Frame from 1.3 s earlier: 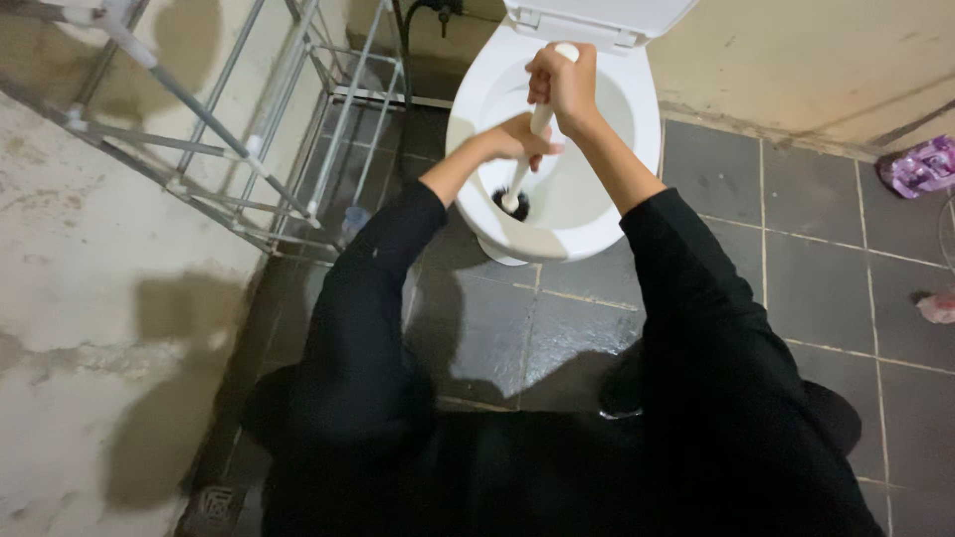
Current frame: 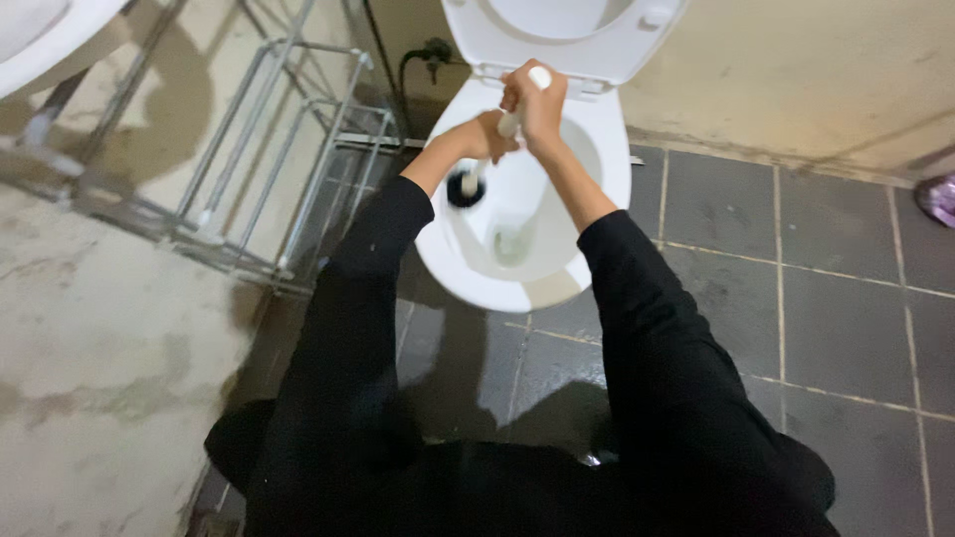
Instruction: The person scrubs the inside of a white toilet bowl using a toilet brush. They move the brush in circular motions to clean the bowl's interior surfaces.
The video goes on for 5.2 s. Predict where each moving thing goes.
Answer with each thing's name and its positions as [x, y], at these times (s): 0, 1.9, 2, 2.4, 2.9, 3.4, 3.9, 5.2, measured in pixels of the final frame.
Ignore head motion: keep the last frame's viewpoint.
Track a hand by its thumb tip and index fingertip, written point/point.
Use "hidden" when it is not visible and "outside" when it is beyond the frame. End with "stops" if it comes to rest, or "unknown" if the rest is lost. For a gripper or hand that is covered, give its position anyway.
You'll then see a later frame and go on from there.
white toilet brush with black bristles: [495, 146] [506, 170] [509, 167] [526, 208] [514, 213] [512, 204] [506, 207] [509, 198]
left hand: [518, 149]/[508, 150] [536, 179]/[515, 175] [544, 178]/[520, 172] [548, 226]/[532, 225] [529, 231]/[520, 227] [527, 222]/[517, 222] [519, 223]/[504, 222] [521, 207]/[514, 199]
right hand: [506, 74]/[513, 88] [500, 87]/[506, 105] [515, 81]/[520, 106] [532, 166]/[535, 177] [518, 178]/[520, 187] [518, 160]/[518, 168] [519, 154]/[521, 163] [521, 162]/[522, 171]

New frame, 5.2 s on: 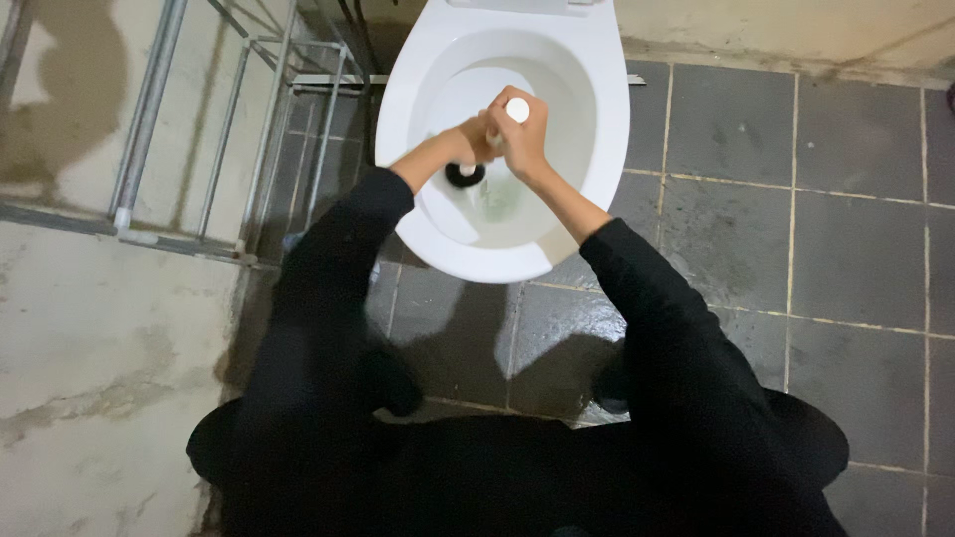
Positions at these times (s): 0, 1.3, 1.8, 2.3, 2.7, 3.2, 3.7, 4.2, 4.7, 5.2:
white toilet brush with black bristles: [486, 148] [580, 156] [548, 108] [567, 123] [568, 184] [536, 81] [569, 176] [566, 96] [505, 133] [524, 116]
left hand: [502, 152]/[495, 143] [614, 159]/[593, 169] [572, 113]/[577, 102] [584, 127]/[585, 120] [596, 187]/[582, 190] [552, 87]/[567, 75] [599, 187]/[575, 195] [581, 100]/[580, 94] [535, 131]/[517, 134] [541, 117]/[534, 115]
right hand: [495, 109]/[497, 120] [582, 100]/[581, 107] [511, 128]/[524, 123] [559, 104]/[564, 118] [571, 134]/[574, 151] [523, 79]/[534, 87] [582, 117]/[592, 133] [548, 64]/[556, 82] [494, 72]/[500, 83] [519, 66]/[526, 77]

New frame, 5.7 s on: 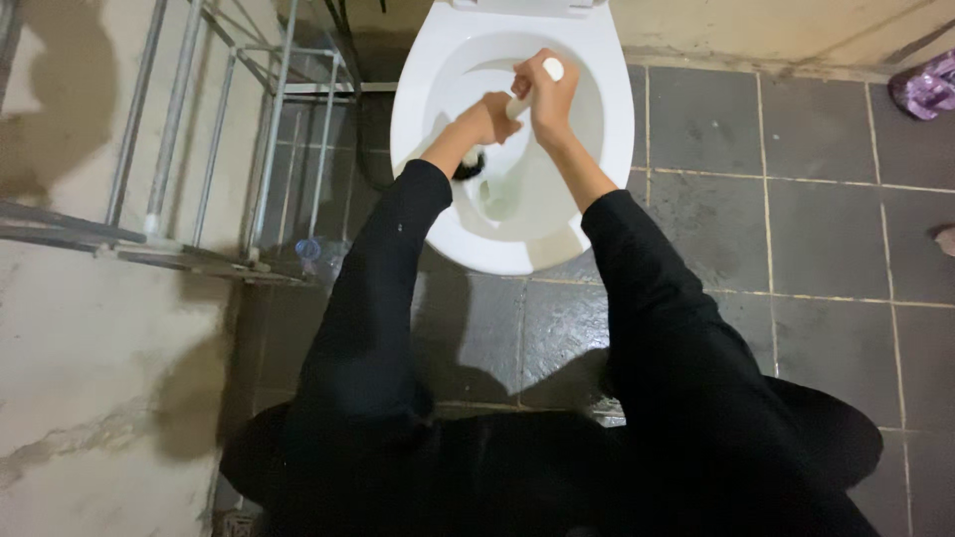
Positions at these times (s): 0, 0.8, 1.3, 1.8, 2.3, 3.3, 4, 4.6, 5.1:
white toilet brush with black bristles: [504, 119] [489, 99] [555, 129] [490, 113] [537, 99] [521, 93] [527, 144] [506, 99] [560, 123]
left hand: [518, 127]/[505, 134] [503, 104]/[496, 106] [580, 126]/[569, 128] [509, 112]/[494, 124] [556, 106]/[553, 93] [552, 108]/[555, 96] [552, 162]/[537, 161] [509, 112]/[505, 100] [573, 131]/[566, 129]
right hand: [525, 60]/[527, 74] [492, 62]/[501, 76] [546, 69]/[545, 66] [500, 51]/[508, 67] [519, 80]/[528, 84] [512, 80]/[519, 85] [528, 58]/[535, 72] [513, 67]/[521, 81] [539, 56]/[542, 67]

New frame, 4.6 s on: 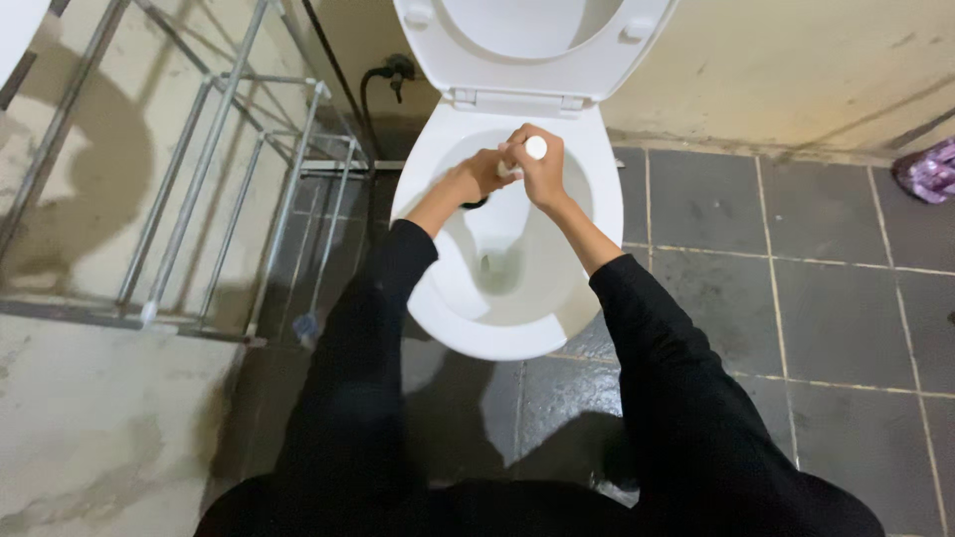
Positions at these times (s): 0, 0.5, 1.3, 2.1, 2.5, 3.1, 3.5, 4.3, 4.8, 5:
white toilet brush with black bristles: [503, 172] [554, 194] [560, 188] [503, 160] [487, 205] [493, 207] [495, 224] [565, 174] [508, 126] [494, 141]
left hand: [508, 183]/[505, 172] [570, 200]/[564, 199] [582, 197]/[568, 199] [510, 168]/[511, 157] [506, 215]/[498, 219] [505, 208]/[497, 212] [512, 222]/[505, 227] [580, 181]/[577, 173] [527, 127]/[510, 135] [516, 147]/[501, 152]
right hand: [506, 145]/[513, 156] [530, 135]/[533, 144] [551, 144]/[556, 151] [489, 148]/[496, 155] [488, 129]/[491, 140] [503, 138]/[506, 154] [497, 155]/[506, 167] [549, 141]/[554, 156] [526, 77]/[532, 90] [511, 57]/[524, 74]

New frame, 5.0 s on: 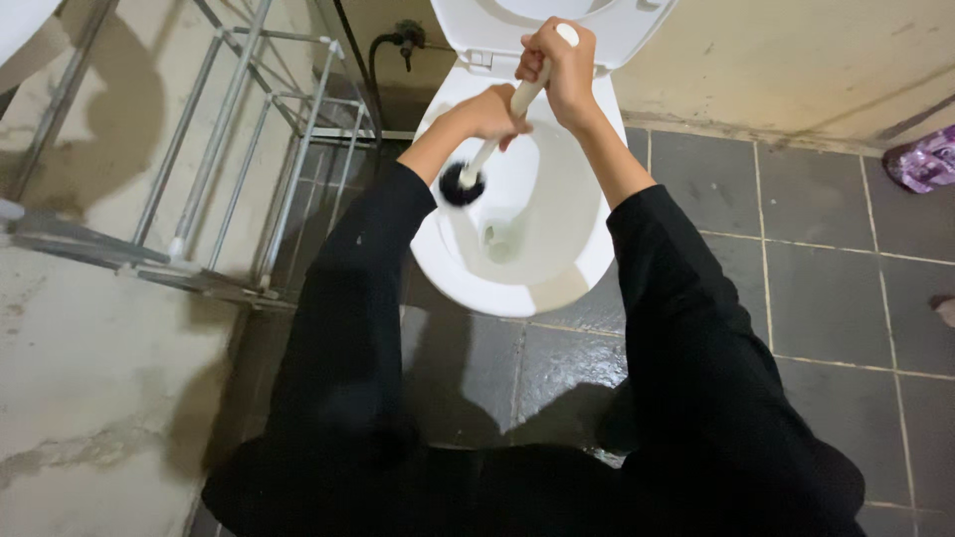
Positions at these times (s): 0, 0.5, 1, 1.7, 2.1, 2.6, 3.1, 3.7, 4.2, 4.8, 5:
white toilet brush with black bristles: [507, 119] [506, 120] [506, 131] [578, 133] [610, 101] [645, 99] [624, 83] [492, 71] [626, 95] [475, 61] [469, 72]
left hand: [528, 128]/[513, 132] [526, 135]/[509, 140] [530, 150]/[511, 155] [584, 135]/[578, 137] [619, 100]/[611, 102] [648, 103]/[647, 95] [625, 89]/[614, 87] [495, 78]/[494, 68] [622, 94]/[632, 87] [486, 66]/[487, 41] [478, 70]/[477, 67]
right hand: [531, 36]/[543, 54] [520, 36]/[535, 52] [509, 57]/[525, 71] [574, 98]/[582, 111] [627, 67]/[635, 85] [661, 84]/[660, 97] [634, 61]/[637, 81] [515, 43]/[523, 66] [629, 72]/[636, 88] [457, 45]/[471, 52] [452, 63]/[466, 77]

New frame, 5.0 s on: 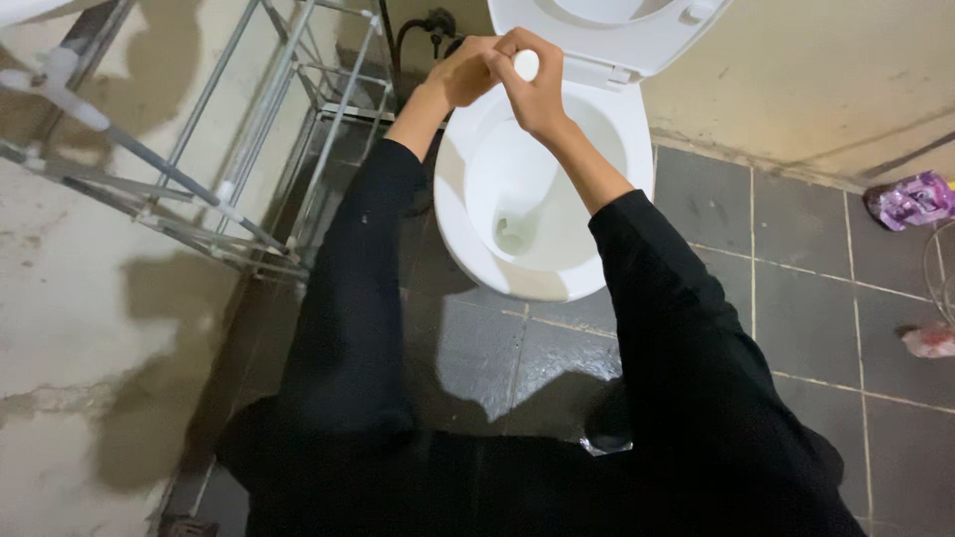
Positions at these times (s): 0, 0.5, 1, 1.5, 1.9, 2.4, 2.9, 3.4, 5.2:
white toilet brush with black bristles: [500, 66] [496, 99] [521, 77] [536, 87] [508, 80] [502, 116] [546, 92] [653, 91] [690, 45]
left hand: [503, 66]/[502, 63] [515, 121]/[494, 120] [533, 77]/[527, 78] [536, 104]/[532, 96] [520, 94]/[523, 83] [516, 133]/[502, 119] [548, 95]/[547, 92] [663, 90]/[675, 81] [714, 52]/[692, 46]
right hand: [492, 53]/[503, 68] [573, 31]/[573, 57] [535, 71]/[540, 90] [591, 36]/[584, 58] [550, 59]/[554, 77] [561, 49]/[564, 72] [581, 86]/[583, 105] [679, 78]/[682, 98] unknown

